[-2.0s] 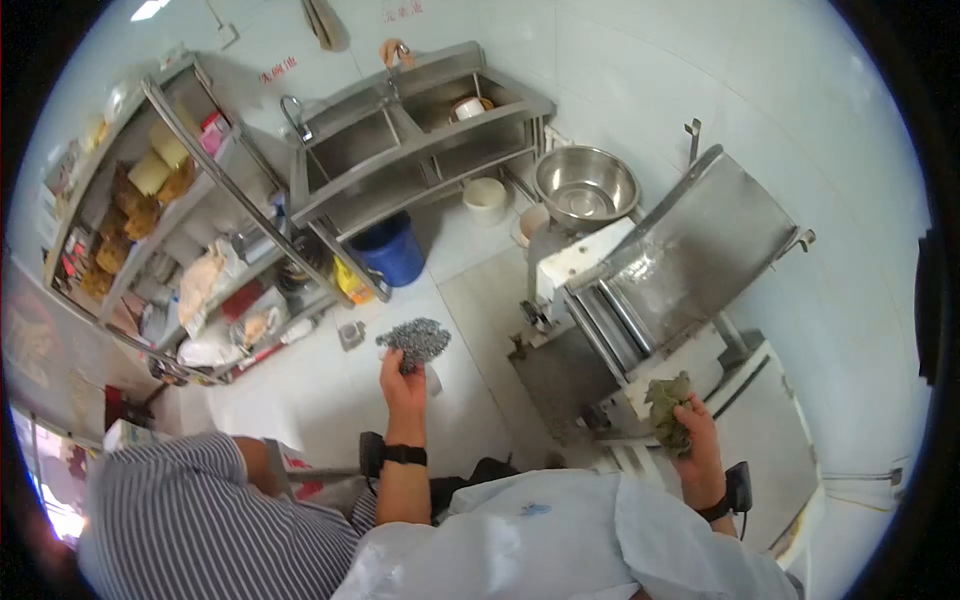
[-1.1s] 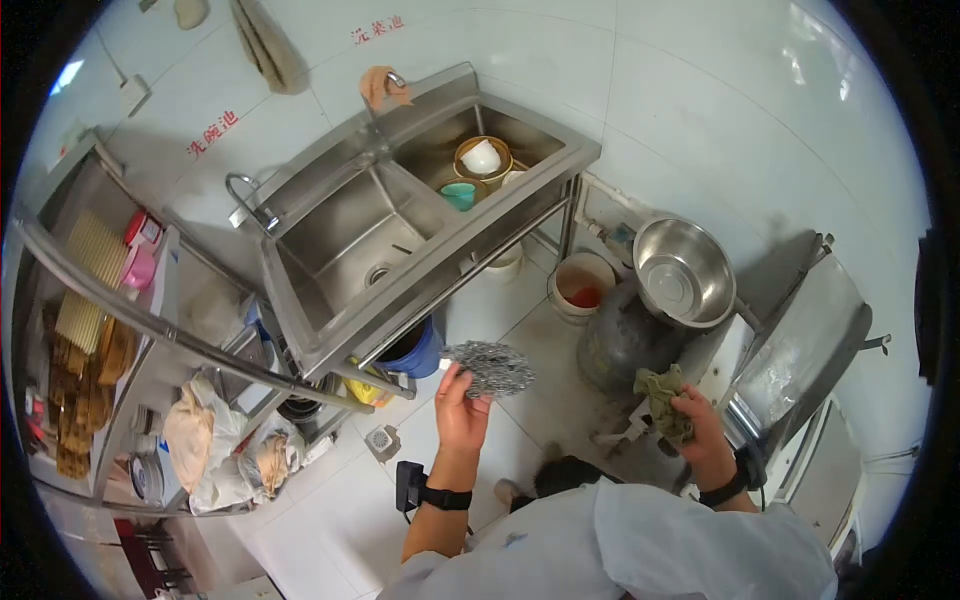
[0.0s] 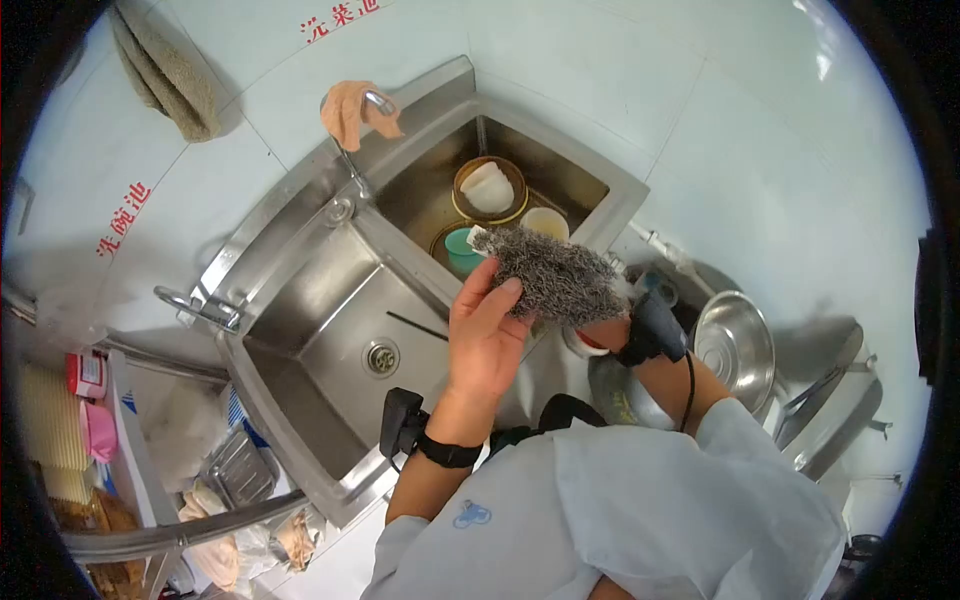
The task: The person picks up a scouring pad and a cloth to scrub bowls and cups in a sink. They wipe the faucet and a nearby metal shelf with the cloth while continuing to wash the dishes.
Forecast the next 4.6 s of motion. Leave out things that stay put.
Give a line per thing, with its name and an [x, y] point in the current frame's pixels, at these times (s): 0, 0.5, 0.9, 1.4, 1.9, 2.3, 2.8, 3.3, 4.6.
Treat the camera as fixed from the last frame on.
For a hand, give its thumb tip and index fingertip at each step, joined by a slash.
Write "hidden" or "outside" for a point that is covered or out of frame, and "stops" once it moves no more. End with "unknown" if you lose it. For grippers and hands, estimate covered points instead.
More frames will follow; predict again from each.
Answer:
steel wool scouring pad: [552, 277] [379, 325] [378, 414] [366, 377] [369, 365] [370, 351] [497, 240] hidden hidden
olive green cloth: [593, 216] [538, 107] [484, 68] [484, 89] [521, 251] [521, 251] [521, 251] hidden hidden
white spray bottle: hidden [522, 104] [478, 69] [469, 77] stops
left hand: [509, 284]/[506, 254] [362, 337]/[353, 327] [370, 416]/[367, 407] [360, 381]/[354, 373] [354, 379]/[349, 372] [364, 372]/[354, 368] [402, 388]/[390, 379] [403, 386]/[400, 385] [404, 386]/[402, 386]
right hand: [518, 297]/[512, 257] [529, 73]/[536, 77] [476, 43]/[486, 45] [477, 66]/[478, 72] [504, 231]/[505, 232] [416, 307]/[398, 291] [501, 239]/[498, 234] [490, 264]/[485, 262] [480, 265]/[475, 264]

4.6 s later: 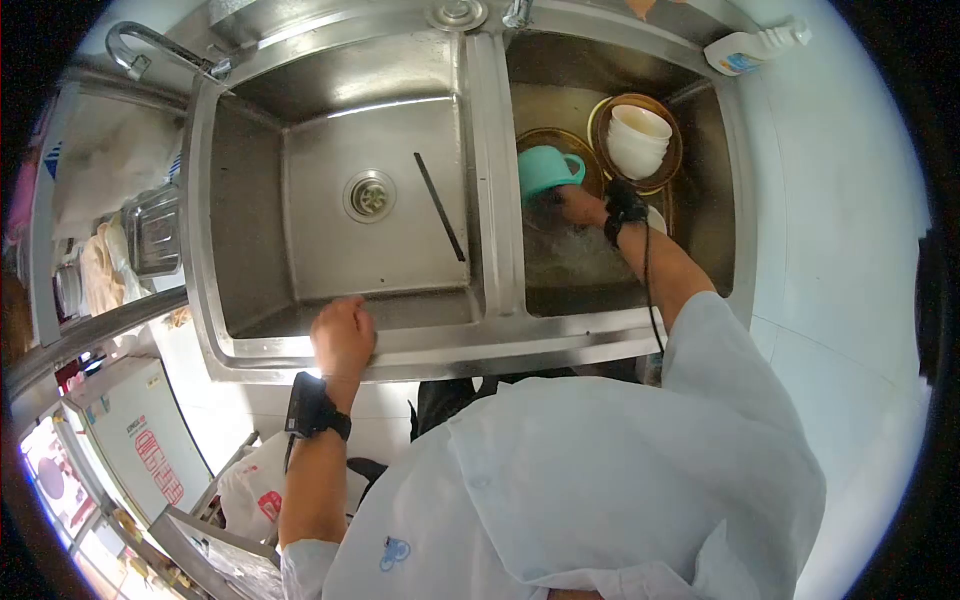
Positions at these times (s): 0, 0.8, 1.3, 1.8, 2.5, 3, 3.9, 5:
steel wool scouring pad: hidden hidden [580, 172] [651, 139] [620, 25] stops
left hand: [359, 309]/[358, 300] [358, 310]/[358, 304] [359, 312]/[359, 304] [358, 319]/[358, 312] [357, 311]/[355, 304] [355, 310]/[353, 301] [293, 373]/[292, 366] [315, 330]/[318, 325]
right hand: [555, 204]/[552, 195] [555, 205]/[543, 189] [583, 191]/[578, 168] [663, 133]/[644, 121] [619, 12]/[640, 5] [590, 107]/[586, 107] [523, 316]/[529, 294] [563, 256]/[559, 254]

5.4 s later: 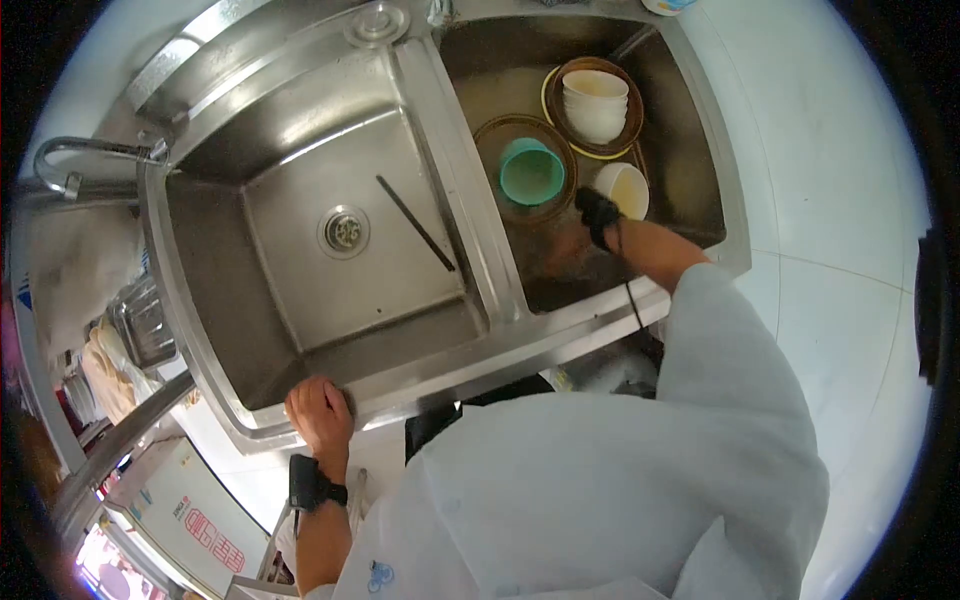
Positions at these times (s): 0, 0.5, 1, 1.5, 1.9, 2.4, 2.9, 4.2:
olive green cloth: hidden [555, 220] [550, 219] [577, 250] [545, 293] [507, 445] [398, 447] [308, 332]
left hand: [327, 387]/[326, 384] [324, 393]/[325, 392] [324, 401]/[324, 397] [313, 416]/[313, 411] [325, 410]/[325, 407] [327, 479]/[332, 483] [289, 428]/[289, 421] [295, 299]/[290, 289]
right hand: [553, 251]/[545, 250] [550, 221]/[540, 199] [552, 215]/[554, 185] [581, 210]/[579, 203] [576, 302]/[570, 275] [511, 450]/[512, 429] [406, 446]/[402, 435] [311, 335]/[300, 325]

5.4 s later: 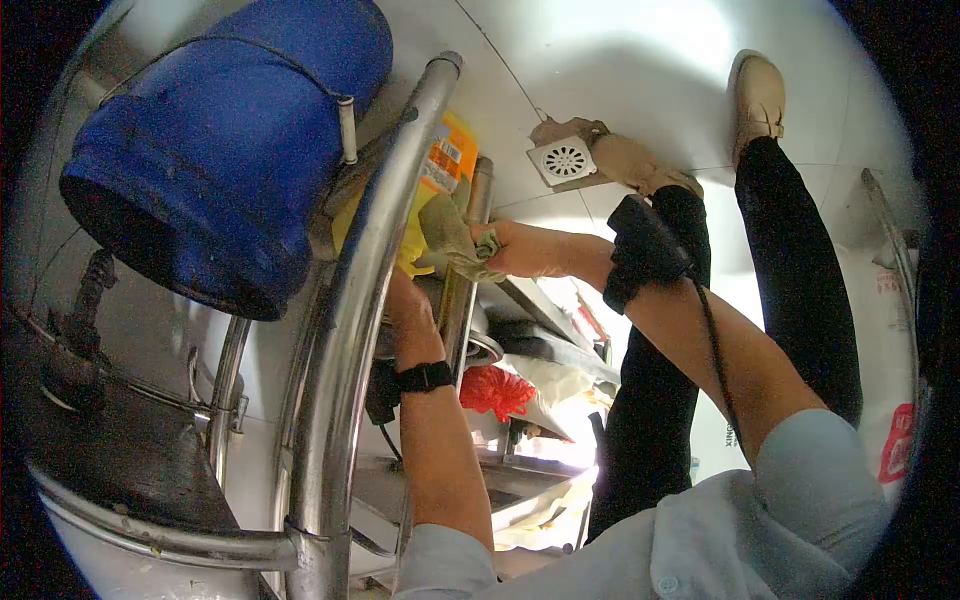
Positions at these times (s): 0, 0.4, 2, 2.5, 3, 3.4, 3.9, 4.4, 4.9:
olive green cloth: [458, 237] [450, 238] outside hidden hidden hidden hidden hidden hidden
left hand: [384, 244]/[377, 242] [391, 243]/[382, 246] [624, 475]/[690, 368] unknown
right hand: [476, 274]/[448, 262] [460, 273]/[446, 263] outside unknown

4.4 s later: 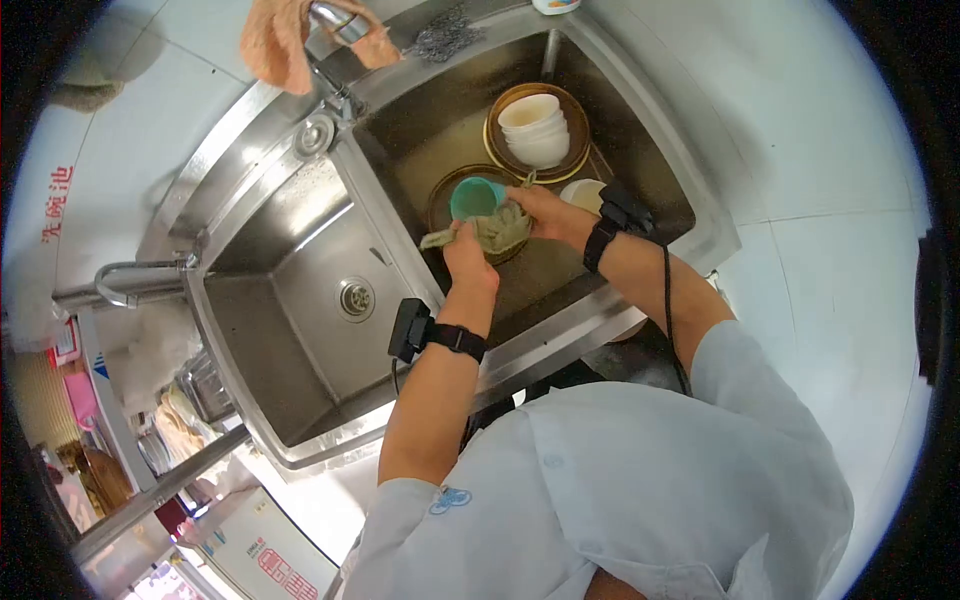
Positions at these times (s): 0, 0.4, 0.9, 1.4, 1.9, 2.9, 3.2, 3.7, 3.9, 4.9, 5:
olive green cloth: [495, 228] [476, 253] [483, 224] [480, 213] [570, 245] [504, 234] [497, 276] [483, 228] [486, 230] [520, 229] [505, 227]
left hand: [473, 219]/[471, 210] [484, 252]/[477, 255] [449, 200]/[469, 188] [488, 205]/[500, 203] [526, 217]/[535, 198] [462, 220]/[493, 205] [431, 250]/[471, 243] [487, 232]/[493, 209] [485, 228]/[484, 201] [491, 230]/[499, 213] [485, 211]/[494, 211]
right hand: [503, 191]/[498, 202] [509, 249]/[494, 242] [482, 237]/[475, 222] [485, 204]/[492, 195] [525, 207]/[526, 194] [511, 251]/[498, 216] [488, 289]/[486, 255] [483, 247]/[482, 230] [488, 241]/[478, 232] [547, 187]/[540, 197] [527, 213]/[518, 209]

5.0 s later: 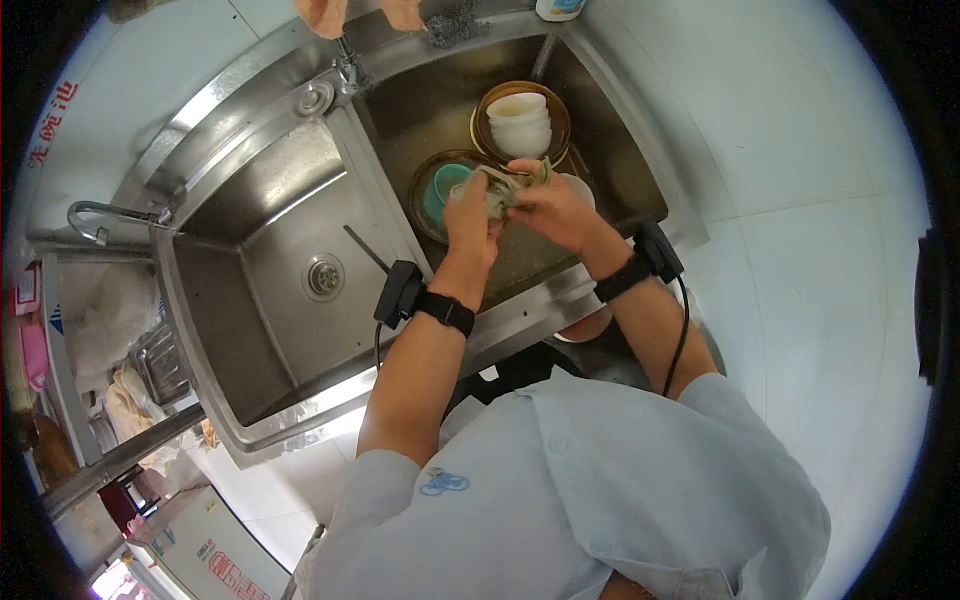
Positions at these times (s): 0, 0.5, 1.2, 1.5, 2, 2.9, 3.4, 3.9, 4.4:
olive green cloth: [499, 190] [511, 154] [541, 202] [527, 187] [503, 163] [510, 208] [489, 181] [468, 154] hidden
teal plastic cup: [449, 187] [449, 187] [449, 187] [449, 187] [449, 187] [449, 187] [449, 187] [449, 187] [462, 202]
left hand: [482, 174]/[489, 177] [497, 159]/[502, 145] [530, 177]/[539, 164] [509, 163]/[527, 153] [518, 153]/[529, 153] [475, 203]/[463, 208] [464, 226]/[451, 224] [459, 218]/[452, 219] [453, 220]/[445, 224]
right hand: [525, 175]/[514, 174] [504, 171]/[507, 169] [527, 148]/[521, 146] [517, 166]/[510, 153] [504, 152]/[503, 155] [525, 187]/[530, 185] [521, 243]/[523, 237] [471, 168]/[465, 160] [464, 221]/[464, 212]

